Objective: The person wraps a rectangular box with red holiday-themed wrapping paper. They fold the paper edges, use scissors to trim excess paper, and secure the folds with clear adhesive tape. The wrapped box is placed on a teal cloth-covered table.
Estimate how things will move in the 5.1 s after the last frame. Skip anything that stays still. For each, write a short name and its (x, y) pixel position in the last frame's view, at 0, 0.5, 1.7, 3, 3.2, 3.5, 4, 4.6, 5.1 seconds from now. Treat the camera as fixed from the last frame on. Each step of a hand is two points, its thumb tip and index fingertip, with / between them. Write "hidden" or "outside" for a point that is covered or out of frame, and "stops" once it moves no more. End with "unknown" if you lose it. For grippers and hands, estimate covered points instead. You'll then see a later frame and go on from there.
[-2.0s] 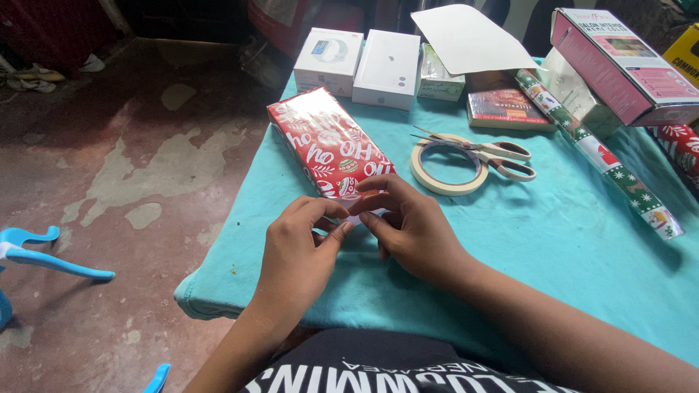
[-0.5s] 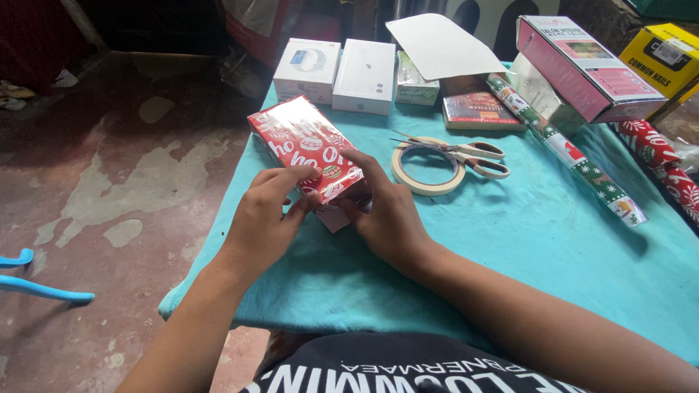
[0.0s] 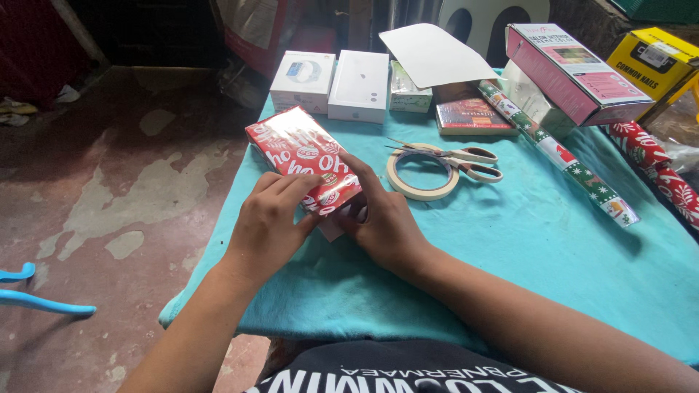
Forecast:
box wrapped in red holiday paper: (305, 164) (305, 163) (314, 161) stops
left hand: (315, 215)/(318, 181) (321, 188)/(314, 179) (324, 211)/(325, 178) (325, 206)/(328, 168) (322, 213)/(325, 171) (328, 210)/(329, 169) (316, 215)/(321, 169) (327, 210)/(332, 161) (313, 212)/(317, 167)
right hand: (337, 221)/(344, 151) (343, 210)/(350, 141) (371, 190)/(373, 139) (362, 191)/(353, 170) stops

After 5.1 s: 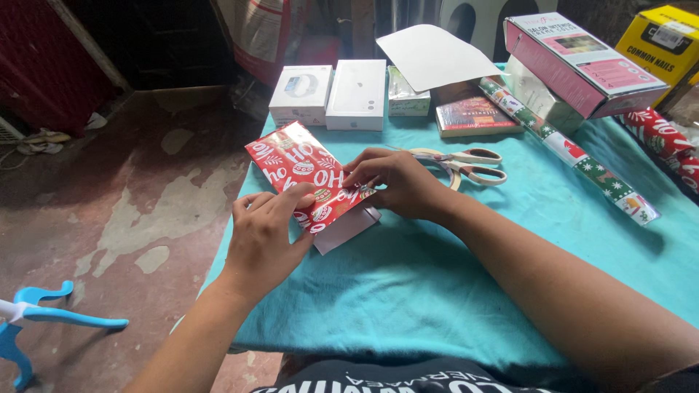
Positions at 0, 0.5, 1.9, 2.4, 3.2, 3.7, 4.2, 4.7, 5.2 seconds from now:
left hand: (310, 231)/(310, 187) (291, 249)/(306, 213) (323, 230)/(318, 203) (319, 231)/(316, 203) (296, 229)/(314, 215) (328, 218)/(321, 215) (320, 216)/(318, 213) (310, 225)/(306, 210) (304, 211)/(302, 208)
right hand: (360, 207)/(344, 187) (381, 196)/(349, 193) (352, 213)/(332, 189) (359, 213)/(329, 195) (362, 219)/(341, 173) (365, 212)/(338, 184) (369, 201)/(340, 176) (379, 204)/(351, 169) (377, 223)/(341, 173)

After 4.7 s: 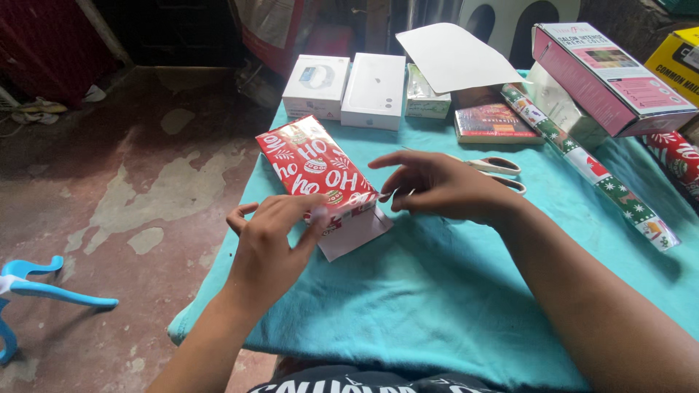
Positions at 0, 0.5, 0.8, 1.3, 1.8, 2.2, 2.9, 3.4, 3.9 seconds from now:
left hand: (324, 219)/(321, 204) (319, 205)/(316, 201) (314, 204)/(315, 198) (341, 245)/(324, 185) (327, 217)/(318, 176) (331, 220)/(321, 170) (326, 218)/(318, 175) (321, 193)/(324, 198) (332, 204)/(314, 172)
right hand: (396, 205)/(370, 165) (392, 224)/(360, 169) (388, 209)/(366, 157) (384, 193)/(377, 162) (366, 216)/(346, 184) (355, 202)/(338, 188) (353, 200)/(335, 188) (388, 174)/(375, 159) (378, 195)/(368, 176)

